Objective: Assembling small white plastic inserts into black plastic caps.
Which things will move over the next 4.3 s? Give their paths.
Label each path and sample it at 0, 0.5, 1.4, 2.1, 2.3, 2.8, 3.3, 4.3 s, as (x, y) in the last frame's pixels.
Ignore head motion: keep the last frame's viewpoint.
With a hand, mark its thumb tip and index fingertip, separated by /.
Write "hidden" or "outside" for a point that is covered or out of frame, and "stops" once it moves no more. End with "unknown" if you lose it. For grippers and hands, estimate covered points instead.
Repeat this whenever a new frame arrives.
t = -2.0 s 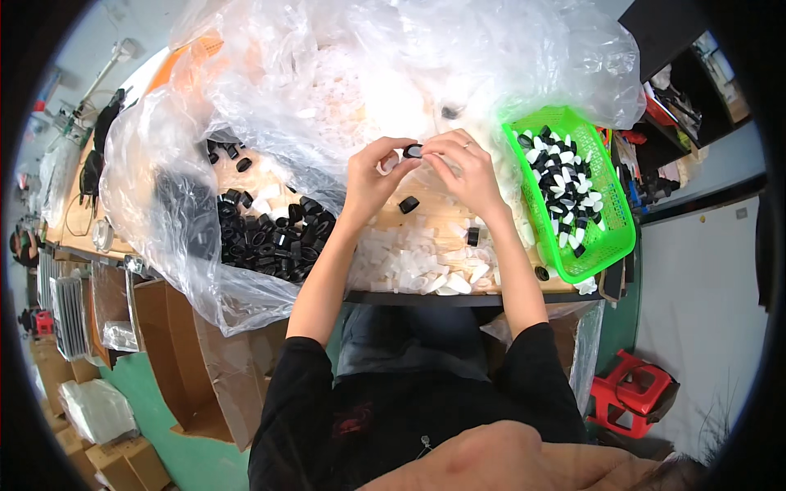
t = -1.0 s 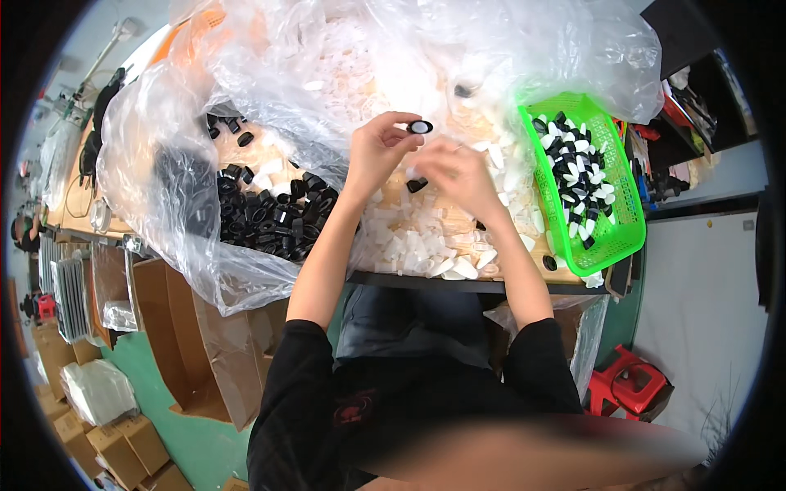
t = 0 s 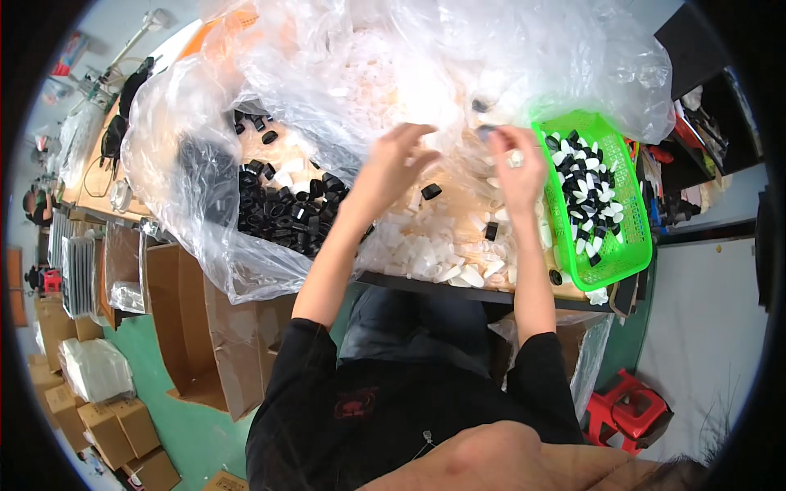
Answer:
black plastic cap: hidden (308, 165) (450, 135) (452, 140) (449, 144) (453, 139) stops
white plastic insert: hidden hidden (477, 137) (460, 141) (458, 144) (465, 144) stops
left hand: (425, 147)/(426, 138) (321, 162)/(315, 164) (445, 144)/(451, 127) (448, 146)/(459, 130) (446, 146)/(457, 131) (445, 145)/(456, 130) (443, 141)/(449, 119) (449, 145)/(455, 132)
right hand: (496, 138)/(502, 133) (539, 141)/(538, 133) (486, 147)/(487, 139) (471, 150)/(472, 146) (465, 153)/(468, 146) (463, 152)/(469, 146) (458, 156)/(459, 147) (463, 152)/(466, 154)

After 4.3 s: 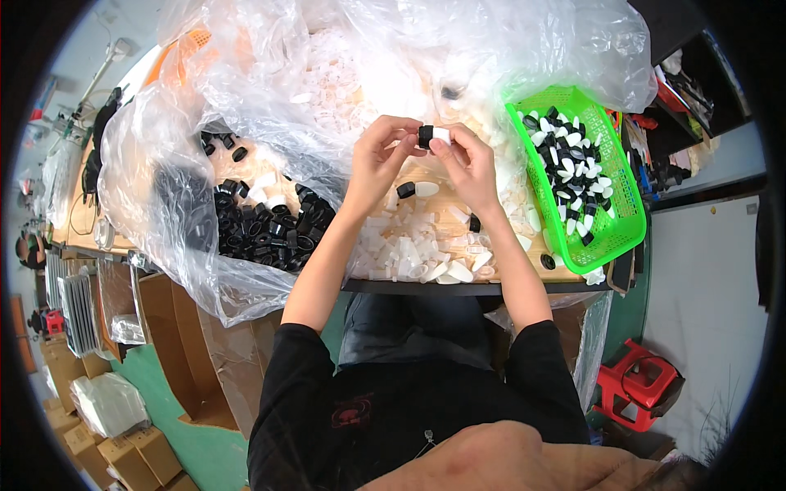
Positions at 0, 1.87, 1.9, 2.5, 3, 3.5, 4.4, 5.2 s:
black plastic cap: (425, 136) (437, 131) (437, 131) (433, 132) (423, 140) (401, 121) (420, 141) (418, 135)
white plastic insert: (440, 136) (420, 136) (419, 136) (415, 137) (410, 148) (400, 123) hidden (418, 137)
left hand: (416, 140)/(421, 125) (411, 138)/(413, 140) (412, 138)/(414, 139) (414, 138)/(416, 139) (422, 146)/(421, 138) (400, 132)/(396, 109) (425, 153)/(422, 132) (419, 151)/(415, 130)
right hand: (432, 144)/(437, 147) (440, 141)/(437, 133) (440, 142)/(435, 133) (437, 142)/(433, 131) (432, 147)/(427, 141) (418, 202)/(425, 196) (444, 152)/(432, 141) (461, 169)/(457, 163)

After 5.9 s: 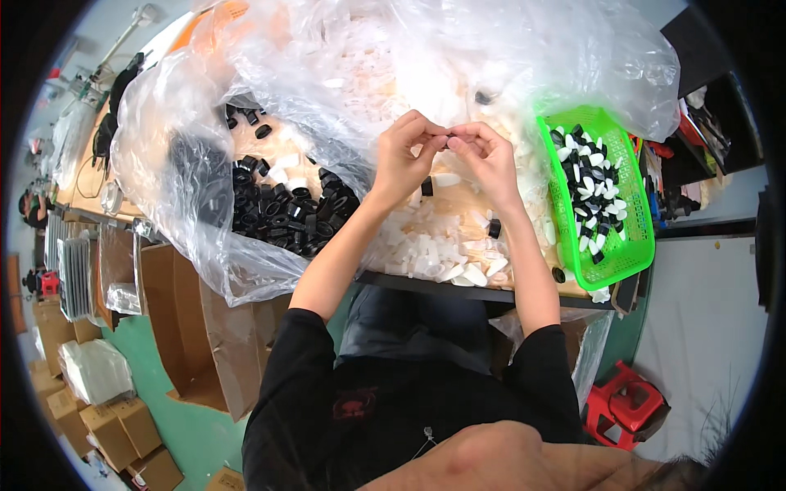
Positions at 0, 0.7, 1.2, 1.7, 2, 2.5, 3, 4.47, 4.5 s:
black plastic cap: (447, 136) (569, 143) hidden hidden hidden hidden hidden hidden hidden
white plastic insert: (508, 140) (576, 145) hidden hidden hidden hidden hidden hidden hidden
black plastic cap: hidden (313, 152) (387, 91) (437, 121) (447, 131) (455, 143) (452, 137) (465, 135) (465, 135)
white plastic insert: hidden hidden hidden (498, 166) (466, 141) (462, 144) (471, 144) (445, 137) (444, 137)
left hand: (446, 139)/(447, 132) (322, 156)/(313, 148) (375, 88)/(377, 92) (432, 122)/(440, 110) (440, 130)/(454, 117) (448, 142)/(466, 131) (445, 143)/(461, 127) (457, 143)/(458, 143) (456, 143)/(457, 143)
right hand: (450, 142)/(450, 133) (567, 134)/(571, 124) (428, 155)/(416, 145) (503, 167)/(508, 165) (478, 142)/(481, 133) (470, 146)/(472, 139) (455, 149)/(464, 134) (475, 138)/(467, 132) (474, 138)/(466, 133)

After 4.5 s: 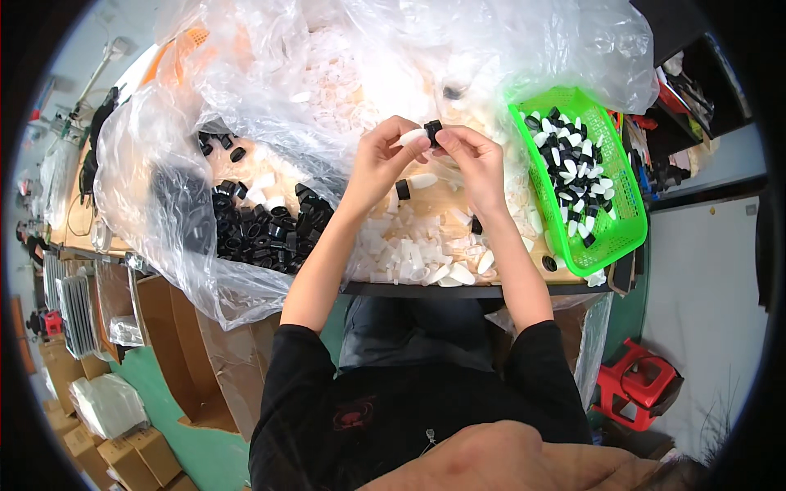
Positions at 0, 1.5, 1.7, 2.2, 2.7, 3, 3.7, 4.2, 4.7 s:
black plastic cap: (434, 133) (385, 110) (399, 119) (408, 129) (421, 137) (421, 135) (422, 139) (401, 117) (390, 113)
white plastic insert: (413, 137) (385, 111) (397, 121) (408, 130) (424, 140) (421, 138) (409, 126) (401, 118) (389, 113)
left hand: (425, 142)/(427, 142) (386, 121)/(379, 102) (396, 130)/(392, 111) (406, 140)/(404, 122) (421, 149)/(420, 129) (418, 148)/(416, 129) (417, 143)/(423, 127) (400, 130)/(396, 111) (389, 123)/(383, 106)
right hand: (443, 134)/(435, 131) (451, 138)/(450, 132) (441, 185)/(437, 179) (441, 172)/(438, 166) (436, 140)/(438, 131) (433, 142)/(434, 137) (430, 139)/(425, 129) (429, 171)/(429, 167) (417, 181)/(410, 177)

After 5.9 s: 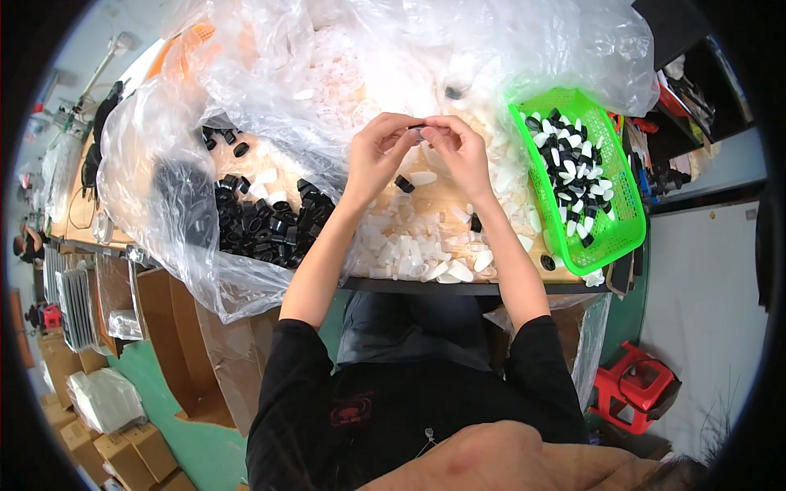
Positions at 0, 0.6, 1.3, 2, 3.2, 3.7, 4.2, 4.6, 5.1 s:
black plastic cap: (418, 129) (454, 117) hidden hidden hidden hidden hidden hidden hidden
black plastic cap: hidden hidden (296, 153) (402, 123) (424, 135) (418, 135) (430, 129) (436, 125) (429, 131)
white plastic insert: hidden hidden hidden hidden (438, 135) (433, 133) (420, 130) (420, 132) (413, 136)
left hand: (414, 134)/(420, 122) (399, 140)/(403, 131) (291, 149)/(297, 147) (398, 127)/(407, 113) (416, 137)/(427, 127) (413, 139)/(423, 123) (415, 135)/(419, 126) (416, 134)/(416, 136) (420, 139)/(421, 141)
right hand: (423, 133)/(423, 124) (466, 118)/(468, 114) (476, 131)/(466, 121) (457, 188)/(454, 179) (436, 138)/(441, 130) (430, 142)/(439, 129) (430, 144)/(444, 127) (440, 135)/(437, 128) (435, 138)/(431, 134)

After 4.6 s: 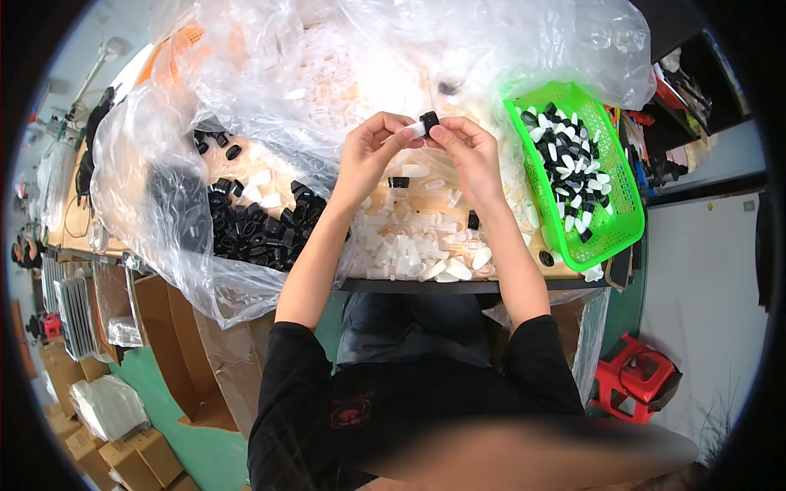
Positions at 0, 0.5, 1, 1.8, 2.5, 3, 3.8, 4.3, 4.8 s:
black plastic cap: (430, 123) (424, 128) (411, 133) (416, 135) (416, 138) (402, 120) (405, 134) (419, 134) (425, 137)
left hand: (410, 132)/(410, 134) (414, 137)/(415, 139) (403, 129)/(408, 121) (415, 148)/(414, 127) (419, 150)/(419, 130) (401, 131)/(398, 113) (399, 142)/(401, 125) (416, 141)/(418, 128) (418, 138)/(422, 132)
right hand: (434, 132)/(431, 125) (429, 136)/(425, 131) (425, 148)/(422, 148) (444, 139)/(437, 130) (433, 144)/(432, 136) (434, 141)/(430, 132) (422, 151)/(424, 147) (424, 139)/(423, 130) (428, 139)/(428, 129)

